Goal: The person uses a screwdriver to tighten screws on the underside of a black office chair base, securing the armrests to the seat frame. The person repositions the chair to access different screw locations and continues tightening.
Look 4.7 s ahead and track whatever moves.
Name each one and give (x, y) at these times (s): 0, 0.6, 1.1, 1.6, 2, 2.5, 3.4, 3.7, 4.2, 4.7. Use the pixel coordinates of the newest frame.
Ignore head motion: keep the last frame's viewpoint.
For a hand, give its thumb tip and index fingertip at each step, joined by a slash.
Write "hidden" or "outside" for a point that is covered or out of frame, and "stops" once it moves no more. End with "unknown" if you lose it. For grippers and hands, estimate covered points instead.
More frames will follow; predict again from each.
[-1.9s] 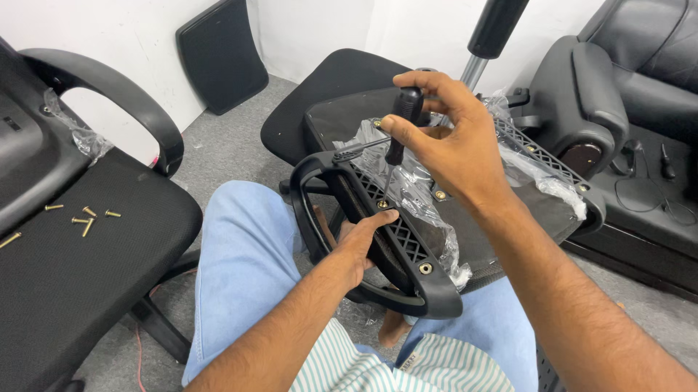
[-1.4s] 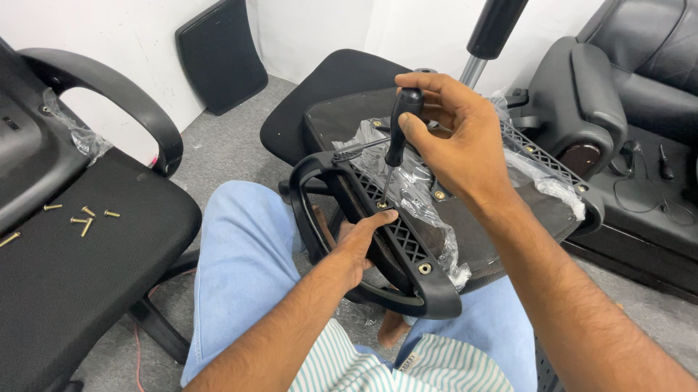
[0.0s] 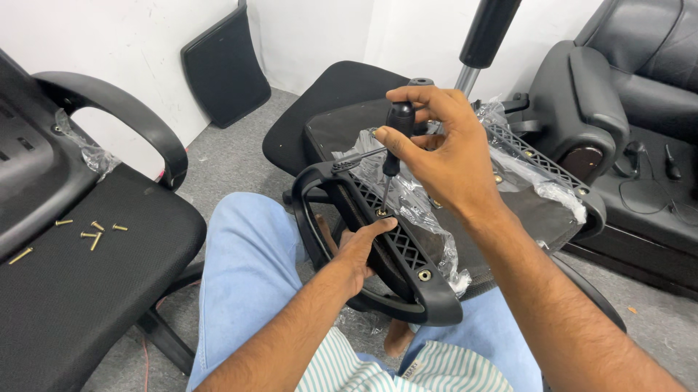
right hand: (382, 136)/(391, 104) (384, 140)/(393, 103) (394, 134)/(395, 98) (406, 136)/(394, 96) (389, 131)/(404, 93) (390, 128)/(405, 94) (390, 130)/(407, 94) (394, 126)/(410, 93) (394, 133)/(395, 91) (382, 126)/(407, 94)

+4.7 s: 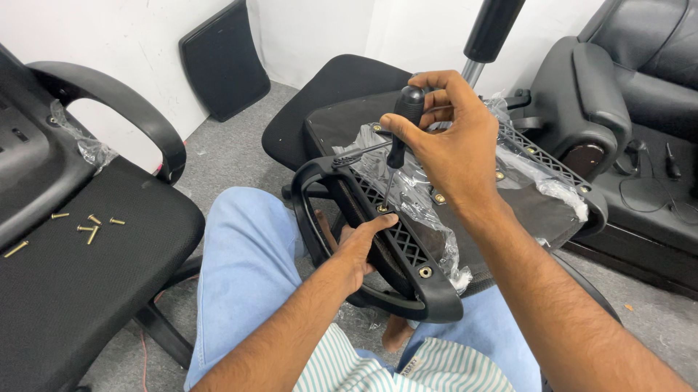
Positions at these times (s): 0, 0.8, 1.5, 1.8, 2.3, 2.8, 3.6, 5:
right hand: (384, 120)/(410, 88) (394, 119)/(397, 83) (390, 126)/(399, 80) (385, 128)/(402, 84) (382, 130)/(399, 86) (396, 123)/(404, 81) (386, 122)/(396, 89) (403, 124)/(401, 86)

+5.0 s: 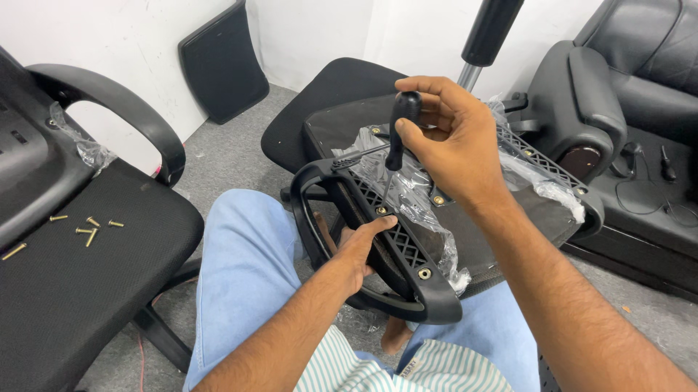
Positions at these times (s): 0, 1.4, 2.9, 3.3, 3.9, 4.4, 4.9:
right hand: (402, 126)/(400, 89) (413, 125)/(404, 87) (379, 130)/(398, 90) (380, 129)/(396, 88) (388, 137)/(399, 88) (386, 132)/(395, 89) (403, 128)/(404, 85)

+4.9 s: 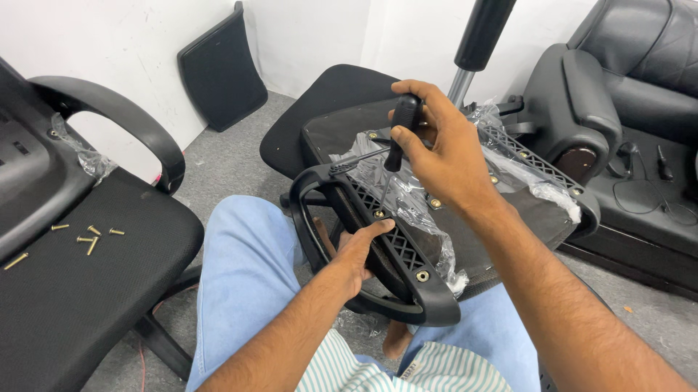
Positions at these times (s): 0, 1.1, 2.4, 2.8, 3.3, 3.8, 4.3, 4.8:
right hand: (397, 133)/(397, 90) (371, 138)/(382, 99) (388, 135)/(388, 101) (380, 139)/(388, 105) (373, 147)/(385, 105) (390, 143)/(382, 98) (377, 140)/(396, 102) (378, 140)/(388, 103)

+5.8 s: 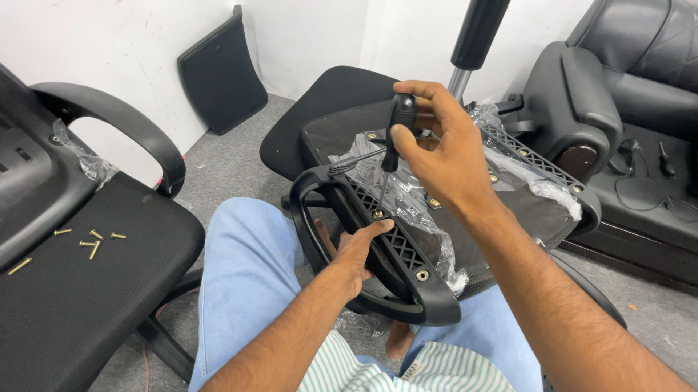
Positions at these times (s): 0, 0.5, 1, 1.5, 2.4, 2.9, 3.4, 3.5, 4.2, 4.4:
right hand: (397, 130)/(397, 88) (376, 137)/(402, 96) (380, 133)/(406, 95) (385, 132)/(401, 92) (382, 129)/(387, 96) (380, 135)/(390, 99) (378, 138)/(384, 101) (380, 133)/(386, 95) stops

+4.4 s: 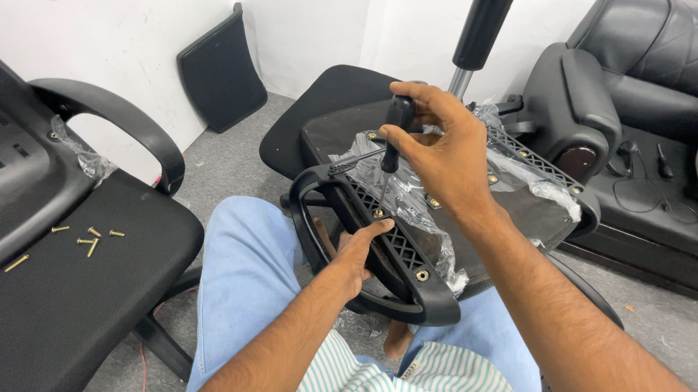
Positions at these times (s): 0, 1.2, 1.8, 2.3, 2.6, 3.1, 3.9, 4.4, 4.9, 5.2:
black-handled screwdriver: (392, 152) (392, 153) (391, 153) (395, 154) (398, 151) (392, 153) (401, 135) (395, 150) (390, 155) (390, 156)
right hand: (382, 133)/(392, 91) (385, 132)/(390, 97) (384, 130)/(388, 95) (382, 131)/(387, 98) (404, 126)/(406, 85) (400, 129)/(390, 94) (415, 117)/(415, 68) (409, 134)/(402, 88) (403, 144)/(390, 104) (407, 148)/(392, 102)

